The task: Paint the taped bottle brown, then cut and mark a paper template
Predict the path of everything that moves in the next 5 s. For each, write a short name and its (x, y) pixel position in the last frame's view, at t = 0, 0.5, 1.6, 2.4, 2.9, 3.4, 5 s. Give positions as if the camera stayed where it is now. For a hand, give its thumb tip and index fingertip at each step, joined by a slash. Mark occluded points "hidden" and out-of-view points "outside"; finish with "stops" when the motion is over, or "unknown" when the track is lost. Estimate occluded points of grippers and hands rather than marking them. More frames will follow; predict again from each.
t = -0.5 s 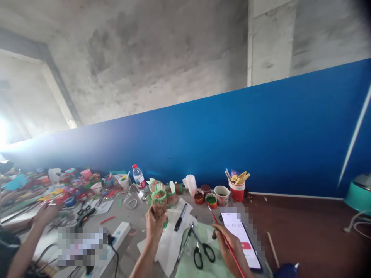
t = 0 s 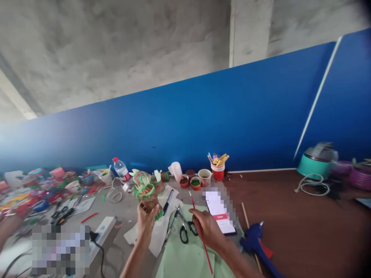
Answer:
long red paintbrush: (201, 233) (197, 234) (187, 240) (198, 198) (194, 183) (184, 183) (186, 193)
right hand: (196, 219)/(188, 212) (202, 225)/(189, 212) (192, 234)/(187, 235) (202, 196)/(197, 198) (198, 183)/(194, 183) (189, 180)/(185, 181) (179, 230)/(172, 226)

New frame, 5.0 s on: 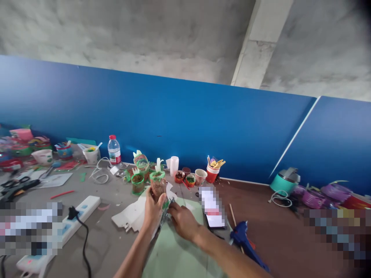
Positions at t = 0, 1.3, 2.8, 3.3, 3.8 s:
brown painted plastic bottle with green bands: (159, 188) (168, 190) (187, 230) (185, 235) (192, 236)
clear pen with black grip: (166, 214) (203, 201) (202, 199) (192, 200) (188, 204)
left hand: (163, 192)/(156, 185) (170, 198)/(162, 186) (168, 193)/(171, 189) (175, 201)/(176, 200) (169, 204)/(176, 210)
right hand: (174, 218)/(166, 214) (198, 203)/(194, 199) (191, 198)/(189, 190) (182, 205)/(182, 198) (179, 214)/(180, 199)

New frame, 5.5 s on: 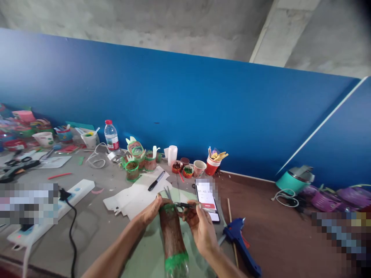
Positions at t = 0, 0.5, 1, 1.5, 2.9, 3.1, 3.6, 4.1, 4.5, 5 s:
clear pen with black grip: (190, 206) (191, 210) (193, 215) (193, 214) stops
right hand: (196, 203)/(189, 203) (189, 211)/(188, 211) (186, 215)/(186, 216) stops

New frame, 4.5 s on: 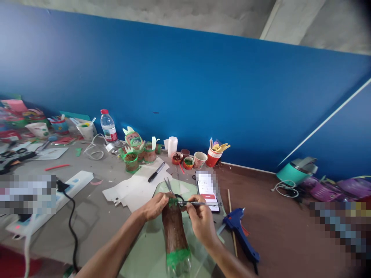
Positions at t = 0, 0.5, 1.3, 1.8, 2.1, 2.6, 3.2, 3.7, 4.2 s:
left hand: (167, 196)/(176, 201) (168, 197)/(178, 203) (168, 196)/(177, 203) (168, 197)/(180, 204) (168, 197)/(181, 205) stops
right hand: (187, 202)/(187, 205) (187, 204)/(187, 205) (186, 203)/(188, 206) (185, 207)/(184, 208) stops

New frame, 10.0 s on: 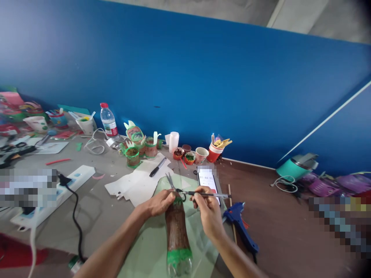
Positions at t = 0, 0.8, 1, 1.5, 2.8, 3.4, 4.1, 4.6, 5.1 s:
brown painted plastic bottle with green bands: (177, 233) (176, 217) (177, 215) (174, 214) (109, 167) (115, 165) stops
clear pen with black grip: (208, 195) (200, 203) (198, 203) (199, 202) (197, 201) stops
left hand: (176, 194)/(180, 204) (167, 185)/(173, 192) (168, 181)/(173, 189) (171, 176)/(174, 185) (120, 134)/(120, 145) (118, 145)/(121, 143) (115, 151)/(117, 146) (116, 157)/(109, 142) (115, 153)/(111, 145)
right hand: (195, 193)/(194, 193) (190, 196)/(187, 189) (189, 197)/(186, 190) (192, 195)/(188, 187) (191, 196)/(187, 189) (190, 198)/(186, 190) (189, 199)/(184, 192) stops

